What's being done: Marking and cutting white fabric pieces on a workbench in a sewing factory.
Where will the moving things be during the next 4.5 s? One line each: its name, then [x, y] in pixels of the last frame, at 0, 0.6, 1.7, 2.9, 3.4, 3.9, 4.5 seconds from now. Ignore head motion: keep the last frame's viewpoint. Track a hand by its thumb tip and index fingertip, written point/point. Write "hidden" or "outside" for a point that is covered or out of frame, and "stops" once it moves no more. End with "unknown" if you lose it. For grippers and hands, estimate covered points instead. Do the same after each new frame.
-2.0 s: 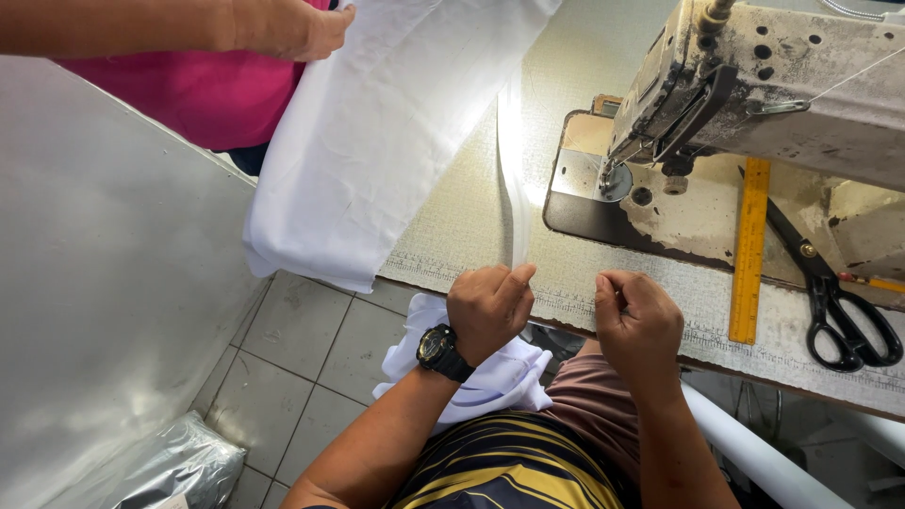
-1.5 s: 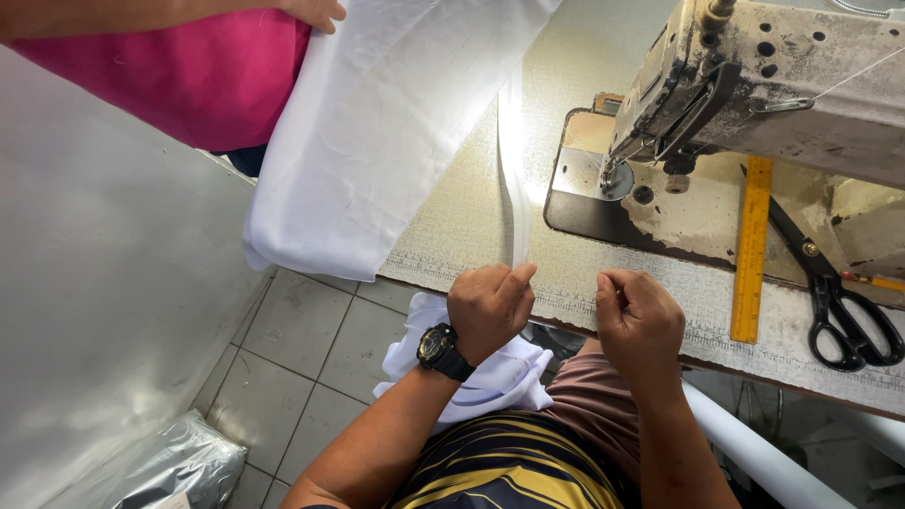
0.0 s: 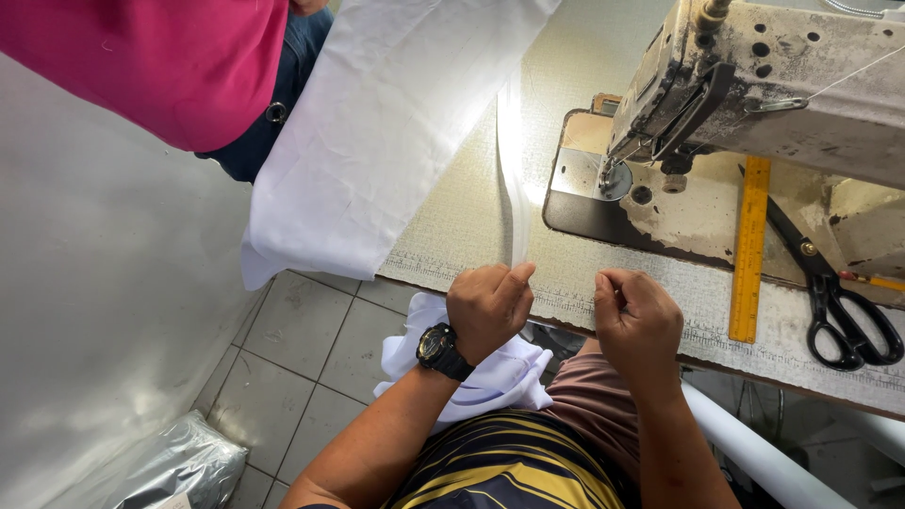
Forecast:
white zipper: [509, 148] [510, 149] [511, 133] [531, 199] [550, 310] [572, 373] [596, 442]
left hand: [520, 278]/[533, 266] [521, 279]/[533, 266] [522, 278]/[533, 265] [520, 278]/[532, 266] outside unknown

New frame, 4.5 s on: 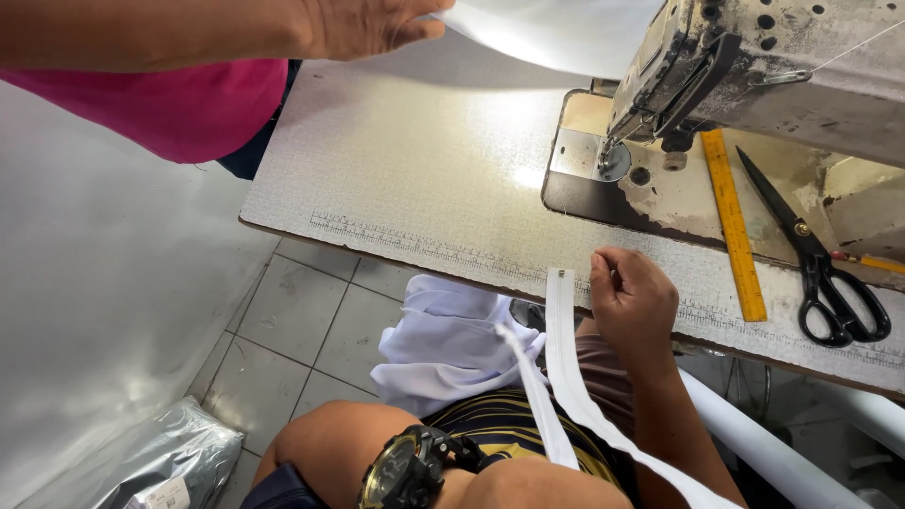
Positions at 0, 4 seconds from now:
white zipper: [594, 417] [577, 377]
left hand: [588, 498]/outside outside/[779, 506]

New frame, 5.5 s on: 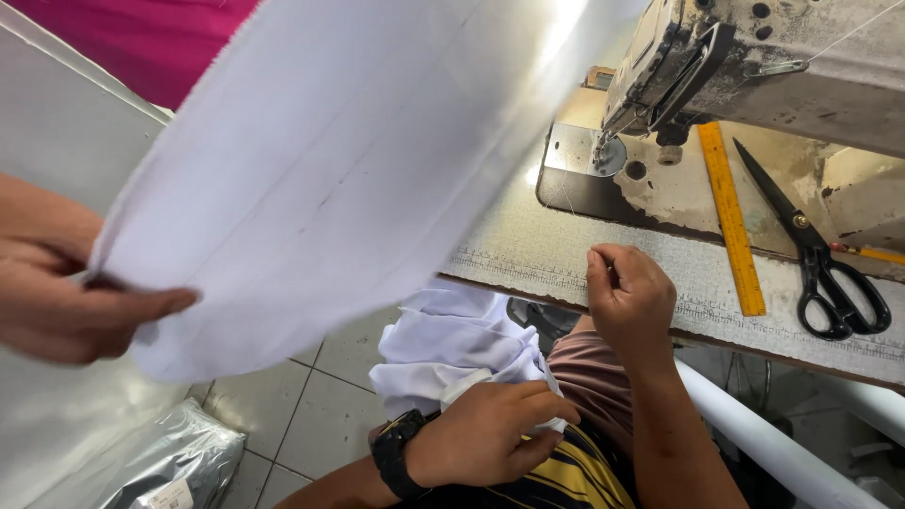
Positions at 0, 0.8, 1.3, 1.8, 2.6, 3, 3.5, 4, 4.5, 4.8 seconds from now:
white zipper: [549, 403] [552, 392] [555, 386] [551, 384] [550, 386] [549, 384] [550, 384] [522, 400] [522, 367] [526, 373]
left hand: [555, 434]/[577, 419] [556, 435]/[577, 423] [556, 437]/[578, 423] [555, 433]/[579, 419] [553, 432]/[576, 418] [553, 432]/[574, 417] [551, 429]/[575, 417] [525, 408]/[546, 398] [407, 359]/[409, 358] [394, 365]/[387, 374]
right hand: [595, 258]/[593, 251] [595, 258]/[592, 254] [596, 258]/[592, 257] [595, 257]/[592, 257] [596, 257]/[593, 255] [596, 257]/[593, 255] [596, 258]/[593, 254] [545, 401]/[511, 358] [657, 384]/[656, 390] [678, 390]/[696, 408]

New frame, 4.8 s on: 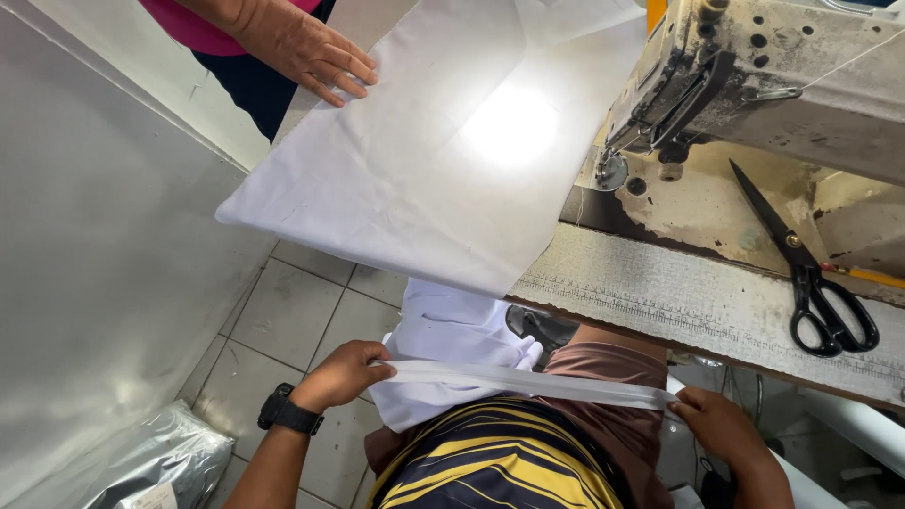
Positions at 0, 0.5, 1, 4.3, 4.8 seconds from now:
white zipper: [523, 382] [529, 377] [534, 378] [559, 374] [558, 374]
yellow pencil: [868, 276] [868, 276] [887, 276] hidden hidden
left hand: [393, 369]/[386, 377] [367, 379]/[366, 382] [424, 333]/[426, 318] [462, 332]/[462, 328] [463, 331]/[463, 328]
right hand: [672, 403]/[689, 421] [705, 408]/[702, 397] [887, 294]/[886, 271] unknown

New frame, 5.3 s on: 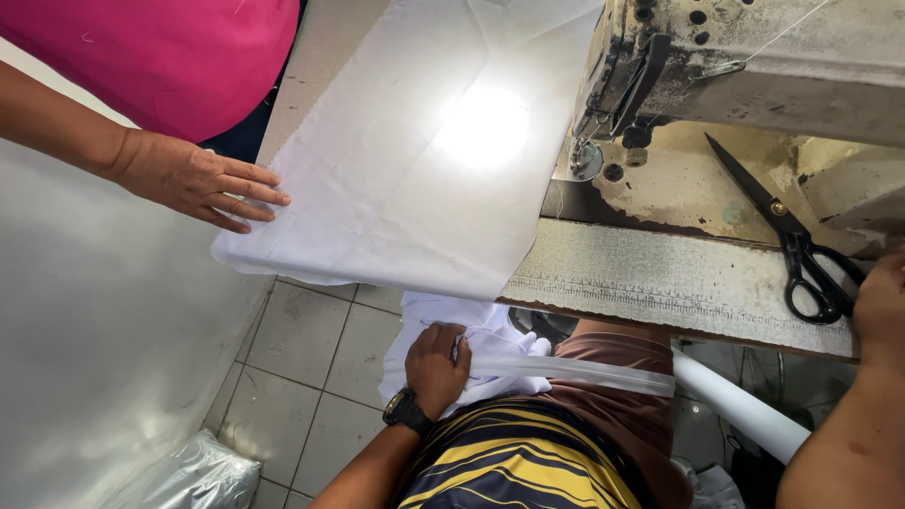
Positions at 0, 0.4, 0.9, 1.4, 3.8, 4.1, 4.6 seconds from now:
white zipper: [563, 368] [561, 368] [562, 367] [562, 367] [526, 367] stops
yellow pencil: hidden hidden hidden hidden [889, 324] [653, 331] [610, 330]
yellow ruler: hidden hidden hidden hidden outside [572, 43] hidden
left hand: [462, 336]/[462, 332] [462, 337]/[462, 333] [461, 340]/[463, 332] [462, 340]/[463, 332] [431, 152]/[426, 135] [548, 21]/outside [587, 49]/[610, 39]
right hand: [878, 267]/[885, 250] [876, 269]/[888, 244] [888, 274]/outside [885, 273]/[904, 243] outside/[878, 320] [627, 322]/[624, 313] [594, 328]/[589, 314]

